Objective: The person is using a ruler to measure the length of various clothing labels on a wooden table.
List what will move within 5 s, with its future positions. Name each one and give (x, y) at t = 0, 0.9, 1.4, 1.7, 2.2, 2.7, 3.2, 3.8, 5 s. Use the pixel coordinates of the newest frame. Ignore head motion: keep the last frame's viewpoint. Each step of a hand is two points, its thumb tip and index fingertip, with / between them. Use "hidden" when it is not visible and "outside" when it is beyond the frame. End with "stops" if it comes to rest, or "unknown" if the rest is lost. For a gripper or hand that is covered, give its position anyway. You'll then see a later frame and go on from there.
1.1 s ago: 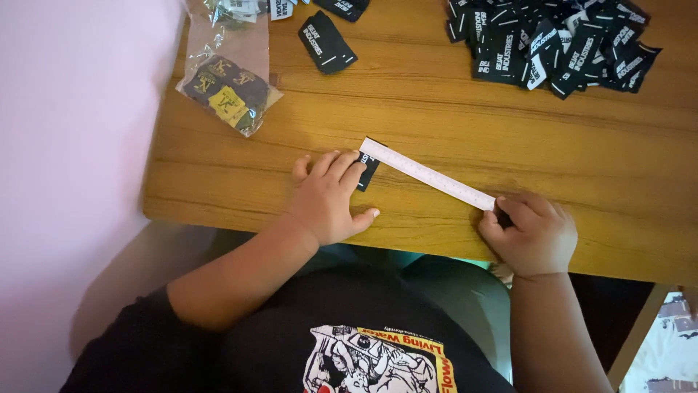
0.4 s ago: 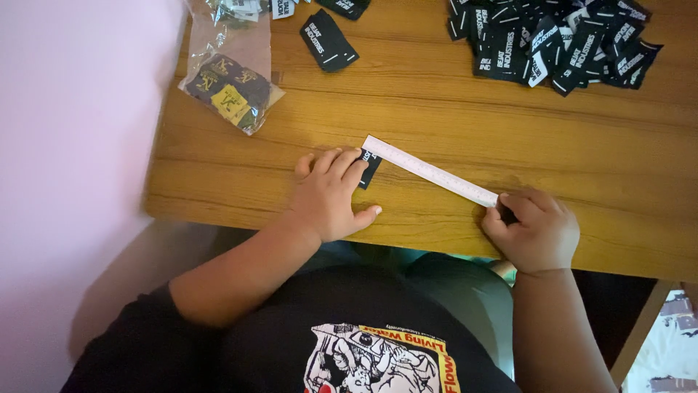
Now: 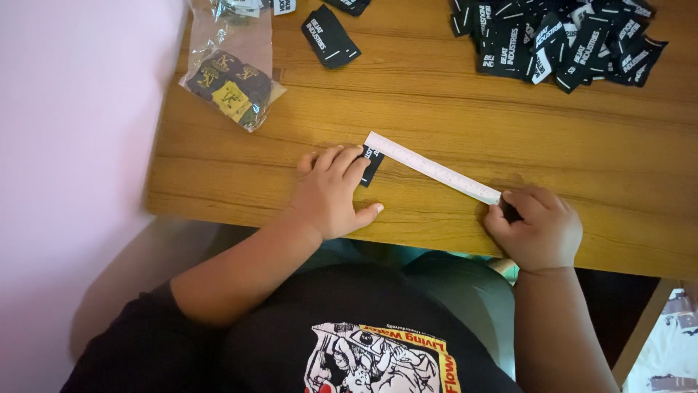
metal ruler: (436, 169) (436, 168) (435, 168) (438, 167) (467, 144) (445, 182) (519, 138) (487, 146) (588, 148)
black clothing label with white back: (371, 162) (371, 162) (366, 163) (365, 163) (359, 161) (352, 152) (461, 71) (480, 80) (480, 80)
black clothing label with white text: (328, 37) (328, 37) (328, 37) (328, 37) (328, 37) (328, 37) (328, 37) (328, 37) (306, 62)
left hand: (378, 206)/(365, 161) (379, 207)/(365, 160) (379, 206)/(365, 160) (379, 206)/(365, 161) (376, 206)/(365, 163) (369, 210)/(366, 165) (366, 201)/(367, 167) (339, 101)/(324, 69) (318, 80)/(316, 84)
right hand: (502, 204)/(505, 199) (501, 203)/(506, 196) (500, 203)/(506, 196) (504, 204)/(507, 196) (520, 196)/(525, 191) (511, 228)/(514, 245) (571, 189)/(568, 204) (521, 200)/(536, 195) (601, 217)/(598, 215)

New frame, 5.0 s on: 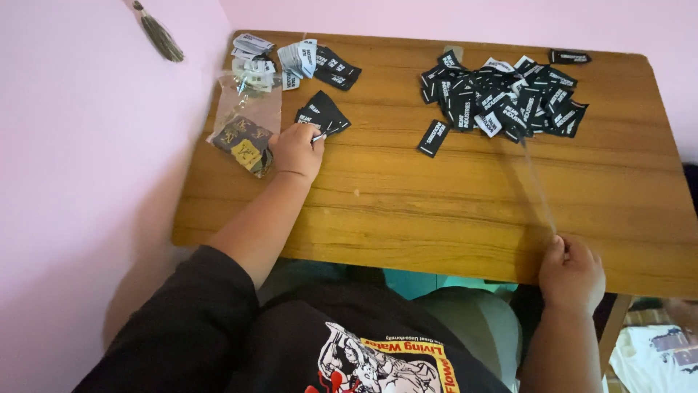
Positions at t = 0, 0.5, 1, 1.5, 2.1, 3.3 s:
metal ruler: (539, 186) (490, 193) (453, 181) (393, 216) (393, 215) (387, 214)
black clothing label with white text: (309, 123) (316, 197) (338, 189) (342, 191) (344, 192) (340, 199)
left hand: (318, 137)/(317, 140) (315, 216)/(321, 214) (334, 243)/(340, 205) (340, 235)/(337, 201) (344, 239)/(344, 201) (342, 238)/(344, 207)
right hand: (558, 242)/(557, 241) (520, 231)/(526, 257) (497, 233)/(499, 226) (439, 254)/(447, 243) (443, 248)/(451, 236) (435, 240)/(442, 226)

